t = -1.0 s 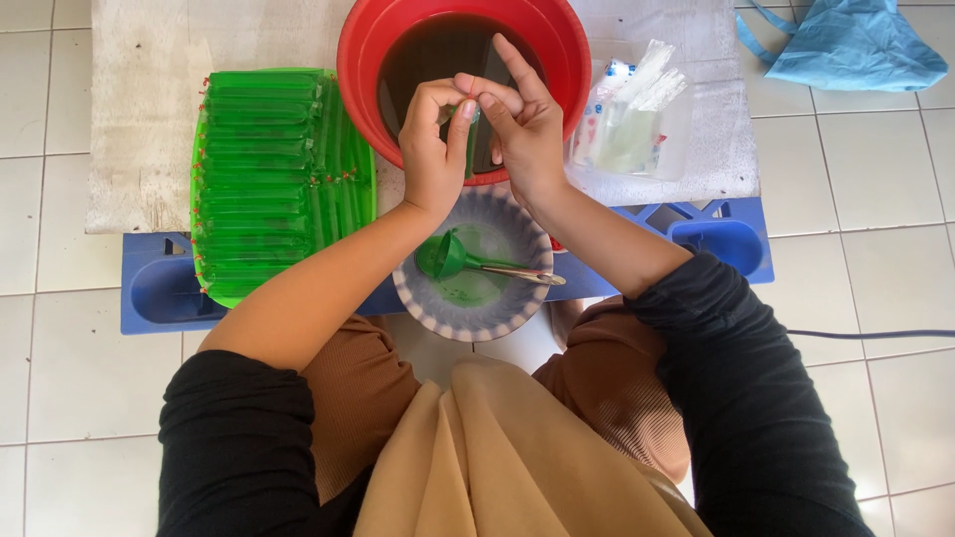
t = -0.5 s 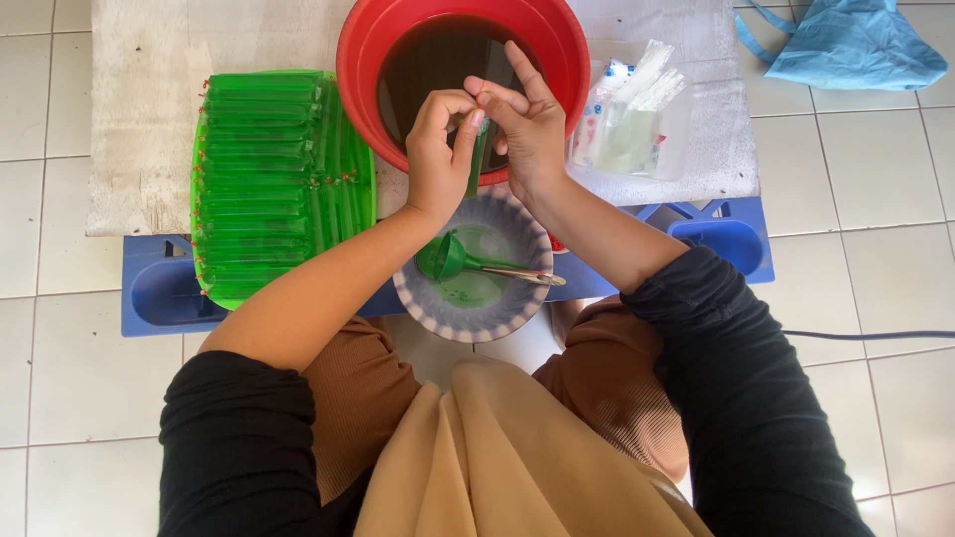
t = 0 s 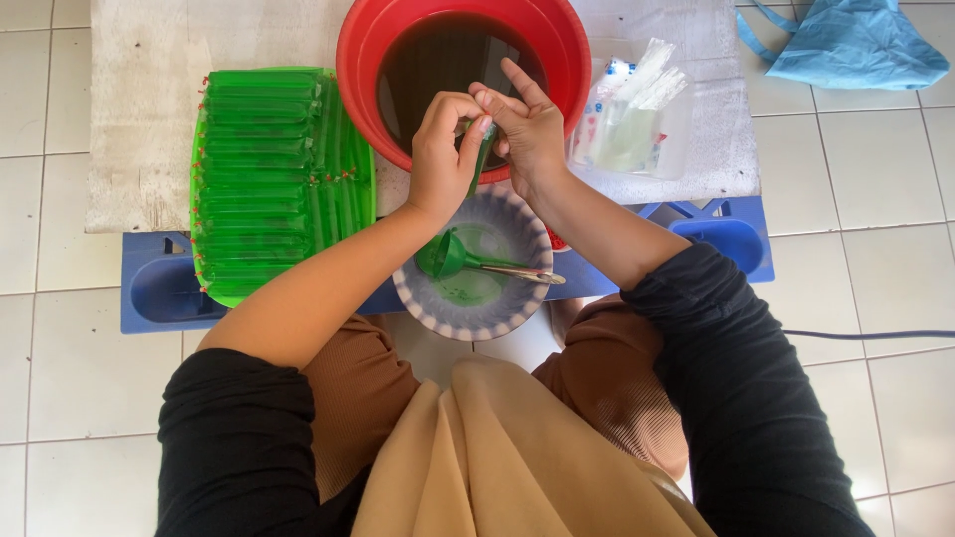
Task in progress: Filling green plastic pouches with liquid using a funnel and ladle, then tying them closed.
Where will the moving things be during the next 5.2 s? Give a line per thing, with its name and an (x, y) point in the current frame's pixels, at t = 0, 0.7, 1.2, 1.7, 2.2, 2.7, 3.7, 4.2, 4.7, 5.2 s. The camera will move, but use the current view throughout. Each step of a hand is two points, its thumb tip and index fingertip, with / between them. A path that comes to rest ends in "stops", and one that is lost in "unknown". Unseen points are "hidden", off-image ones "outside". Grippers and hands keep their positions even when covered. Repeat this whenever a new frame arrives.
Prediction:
green liquid-filled plastic pouch: (482, 152) (477, 161) (448, 168) (454, 163) (472, 158) (474, 150) (459, 142) (458, 146) (446, 169) (377, 167)
left hand: (482, 116)/(482, 121) (485, 120)/(464, 112) (481, 141)/(467, 105) (478, 139)/(479, 104) (469, 112)/(480, 106) (460, 100)/(462, 110) (437, 72)/(440, 106) (463, 107)/(466, 82) (418, 97)/(430, 94) (355, 110)/(341, 80)
right hand: (483, 93)/(505, 65) (482, 97)/(501, 41) (473, 124)/(485, 48) (470, 116)/(489, 38) (472, 117)/(489, 40) (470, 101)/(485, 66) (459, 101)/(476, 100) (463, 95)/(481, 90) (420, 130)/(426, 100) (350, 142)/(369, 117)

